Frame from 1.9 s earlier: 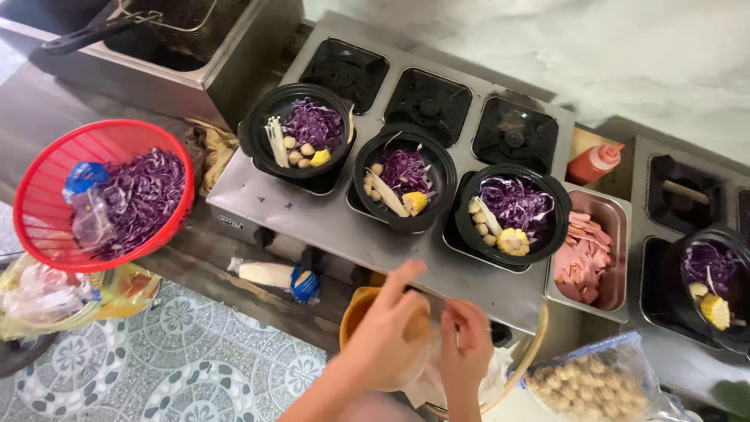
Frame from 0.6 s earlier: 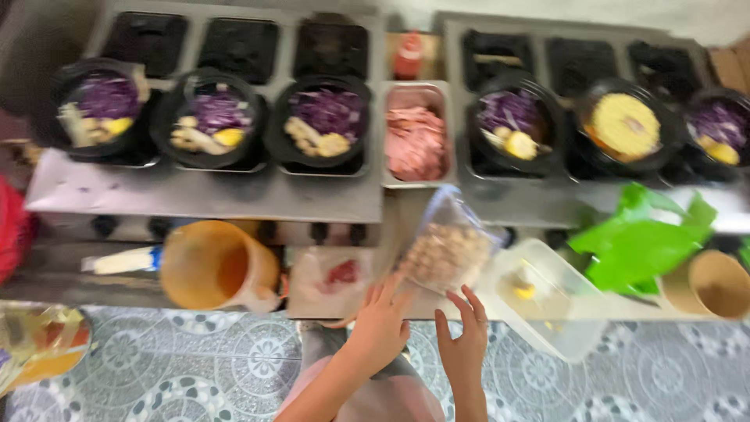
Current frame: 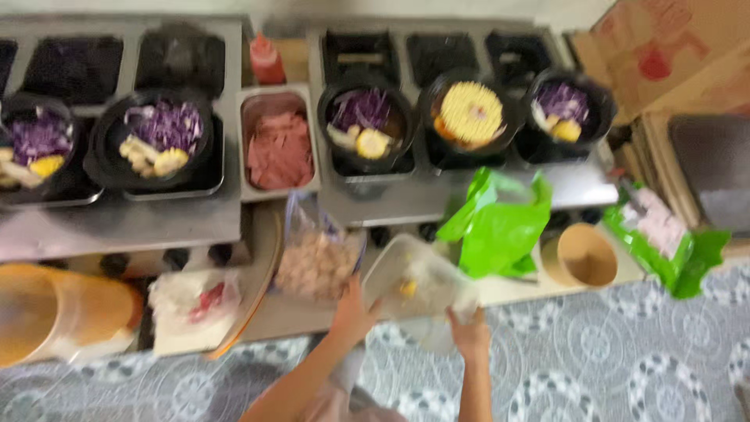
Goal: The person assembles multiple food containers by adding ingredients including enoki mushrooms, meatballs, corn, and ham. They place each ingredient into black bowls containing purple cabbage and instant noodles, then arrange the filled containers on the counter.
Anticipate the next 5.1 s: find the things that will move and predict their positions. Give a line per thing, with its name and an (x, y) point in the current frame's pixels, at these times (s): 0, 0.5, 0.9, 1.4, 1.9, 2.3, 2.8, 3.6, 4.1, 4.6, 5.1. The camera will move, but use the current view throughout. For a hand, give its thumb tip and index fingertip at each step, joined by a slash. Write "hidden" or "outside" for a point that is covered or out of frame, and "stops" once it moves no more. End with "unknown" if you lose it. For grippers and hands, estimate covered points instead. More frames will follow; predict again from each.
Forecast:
clear plastic container: (420, 293) (409, 300) (392, 341) (414, 305) (404, 276) stops
white paper receipt: hidden hidden (409, 277) (438, 256) (449, 270) (470, 320) (444, 309) (378, 302) (345, 300) (294, 293) (295, 290)
left hand: (388, 293)/(358, 261) (367, 293)/(369, 279) (334, 345)/(334, 321) (364, 302)/(361, 285) (454, 299)/(429, 277) (488, 360)/(478, 330) (450, 359)/(446, 328) (378, 332)/(375, 314) (342, 312)/(344, 306) (282, 293)/(274, 292) (283, 293)/(252, 282)
right hand: (446, 299)/(478, 292) (434, 258)/(427, 255) (401, 264)/(411, 246) (448, 250)/(451, 240) (477, 275)/(465, 260) (493, 285)/(486, 275) (466, 273)/(460, 264) (390, 291)/(388, 279) (408, 262)/(405, 259) (271, 158)/(272, 152) (266, 160)/(272, 157)

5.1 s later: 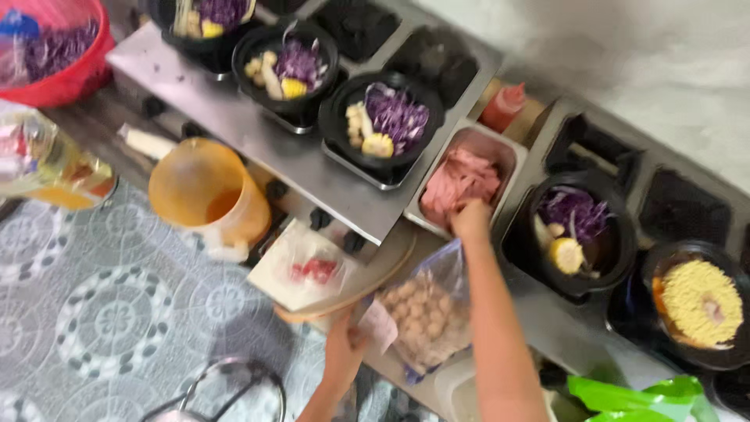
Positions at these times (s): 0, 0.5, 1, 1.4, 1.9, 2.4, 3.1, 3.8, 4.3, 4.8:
white paper receipt: (377, 327) (376, 335) (377, 330) (362, 312) (363, 331) stops
pink ham strips: hidden (476, 200) (500, 212) (514, 280) (535, 342) (558, 320) (573, 251) (576, 258) stops
pink ham strips: hidden hidden hidden hidden hidden hidden hidden (473, 218) (492, 285) outside
left hand: (372, 330)/(354, 297) (375, 356)/(377, 337) (373, 341)/(370, 334) (394, 335)/(374, 306) (548, 365)/(561, 365) (575, 348)/(578, 315) (519, 317)/(515, 288) (388, 264)/(390, 260) (449, 304)/(449, 278) outside
right hand: (442, 201)/(448, 201) (480, 203)/(483, 199) (515, 216)/(516, 212) (552, 307)/(552, 295) (564, 386)/(569, 376) (591, 340)/(590, 336) (571, 290)/(574, 271) (457, 224)/(473, 209) (494, 285)/(499, 274) outside

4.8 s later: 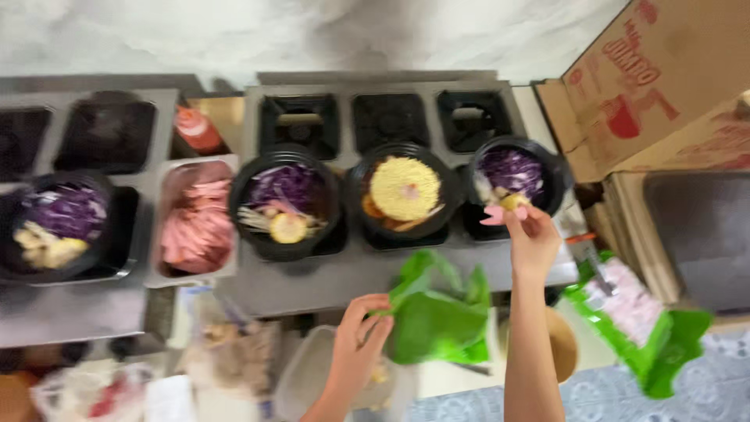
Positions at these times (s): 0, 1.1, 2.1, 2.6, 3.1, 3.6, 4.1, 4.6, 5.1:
pink ham strips: (502, 213) (489, 193) stops
pink ham strips: hidden hidden (217, 217) (97, 211) (58, 249) stops
left hand: (387, 320)/(386, 309) (163, 341)/(169, 334) (136, 335)/(143, 332) (115, 337)/(123, 333) (103, 359)/(112, 355) (147, 380)/(151, 375) (136, 410)/(139, 404) outside outside
right hand: (510, 211)/(521, 205) (191, 254)/(189, 244) (219, 221)/(222, 211) (114, 215)/(120, 203) (82, 240)/(81, 229) (177, 361)/(185, 355) (218, 395)/(216, 388) outside/(230, 416) outside/(259, 408)

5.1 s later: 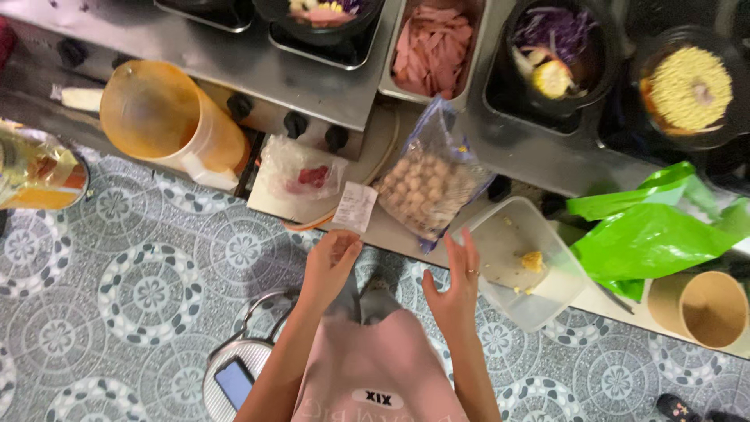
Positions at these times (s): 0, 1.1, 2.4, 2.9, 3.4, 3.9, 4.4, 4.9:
green plastic bag: (650, 232) (626, 240) (613, 280) (631, 286) (694, 266) (699, 262) (707, 251) (707, 251)
bunch of marbled meat slices: hidden hidden hidden hidden (681, 256) (689, 246) (655, 234) (712, 254)
left hand: (357, 245)/(355, 240) (550, 273)/(547, 256) (627, 314)/(628, 311) (622, 308)/(620, 304) (674, 270)/(651, 250) (676, 263)/(664, 241) (668, 251)/(650, 238) (711, 268)/(698, 258)
right hand: (430, 276)/(444, 252) (682, 237)/(681, 233) (569, 256)/(566, 247) (592, 264)/(579, 249) (693, 260)/(692, 241) (719, 256)/(714, 240) outside outside

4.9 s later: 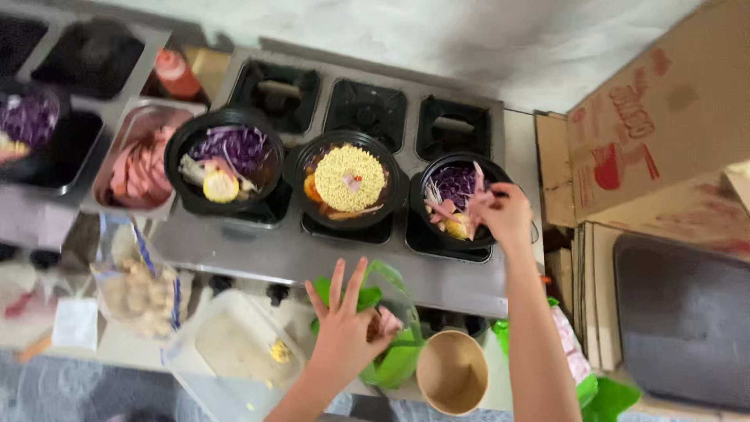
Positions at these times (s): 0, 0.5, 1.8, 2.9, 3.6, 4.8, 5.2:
bunch of marbled meat slices: (386, 322) (390, 297) (387, 287) (225, 269) (221, 288) (135, 268) (85, 254)
marbled meat slice: (478, 199) (439, 186) stops
left hand: (388, 336)/(372, 329) (392, 325)/(378, 307) (387, 316)/(379, 291) (192, 288)/(199, 278) (206, 297)/(214, 292) (125, 269)/(140, 267) (72, 247)/(87, 246)
right hand: (474, 205)/(493, 185) (404, 309)/(401, 282) (394, 291)/(388, 276) (247, 260)/(241, 255) (228, 304)/(228, 284) (169, 181)/(171, 169) (94, 229)/(98, 222)

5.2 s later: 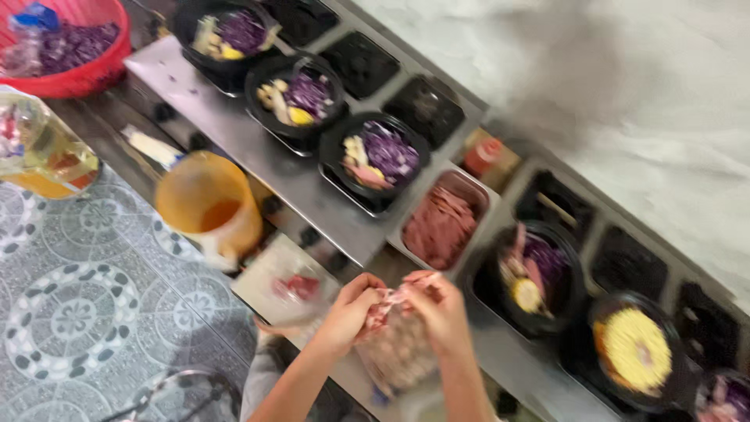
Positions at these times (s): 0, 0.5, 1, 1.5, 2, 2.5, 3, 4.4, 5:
bunch of marbled meat slices: (387, 305) (327, 209) (345, 190) (379, 170) (400, 172) (388, 152) (393, 151) outside hidden
marbled meat slice: hidden (384, 159) (361, 163) stops
left hand: (380, 293)/(384, 293) (325, 190)/(333, 187) (338, 181)/(346, 177) (385, 149)/(388, 146) (381, 128)/(390, 114) (384, 153)/(385, 147) (385, 150)/(384, 145) outside outside
right hand: (409, 290)/(410, 284) (374, 162)/(388, 148) (346, 205)/(357, 189) (386, 179)/(392, 166) (400, 179)/(407, 166) (390, 167)/(395, 153) (400, 163)/(404, 148) outside outside

